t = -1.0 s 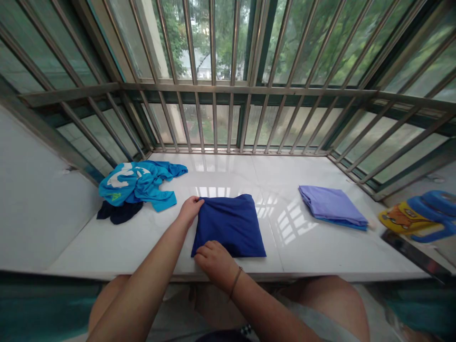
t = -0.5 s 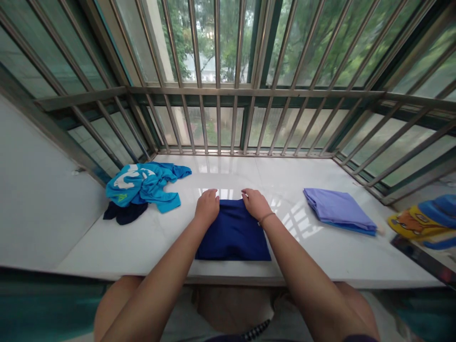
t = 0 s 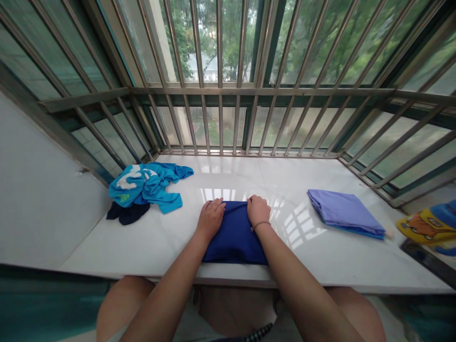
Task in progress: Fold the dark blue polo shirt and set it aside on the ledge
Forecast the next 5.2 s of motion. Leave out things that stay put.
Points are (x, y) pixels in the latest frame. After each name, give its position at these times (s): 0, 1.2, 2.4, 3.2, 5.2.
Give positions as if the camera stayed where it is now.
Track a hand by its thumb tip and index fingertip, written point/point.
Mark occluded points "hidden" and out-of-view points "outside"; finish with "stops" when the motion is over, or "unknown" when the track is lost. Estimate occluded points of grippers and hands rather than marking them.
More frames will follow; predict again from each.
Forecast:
dark blue polo shirt: (234, 232) (234, 231) (234, 232) (235, 257) hidden
left hand: (222, 209)/(226, 204) (229, 218)/(224, 206) (194, 256)/(197, 242) (210, 287)/(215, 286) (232, 272)/(232, 246)
right hand: (250, 198)/(250, 201) (240, 212)/(241, 200) (231, 259)/(226, 240) (239, 287)/(232, 280) unknown

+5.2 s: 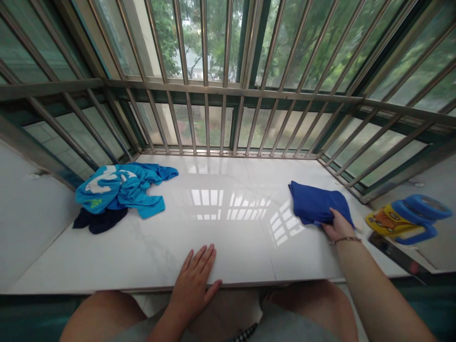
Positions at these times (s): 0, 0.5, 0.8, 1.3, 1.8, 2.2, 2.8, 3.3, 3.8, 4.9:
left hand: (217, 277)/(217, 250) (217, 277)/(217, 251) (216, 278)/(216, 250) (212, 275)/(211, 253) (197, 249)/(190, 257) (198, 245)/(189, 248) (196, 252)/(187, 253) (196, 250)/(187, 254) (198, 247)/(186, 251) (195, 247)/(201, 233)

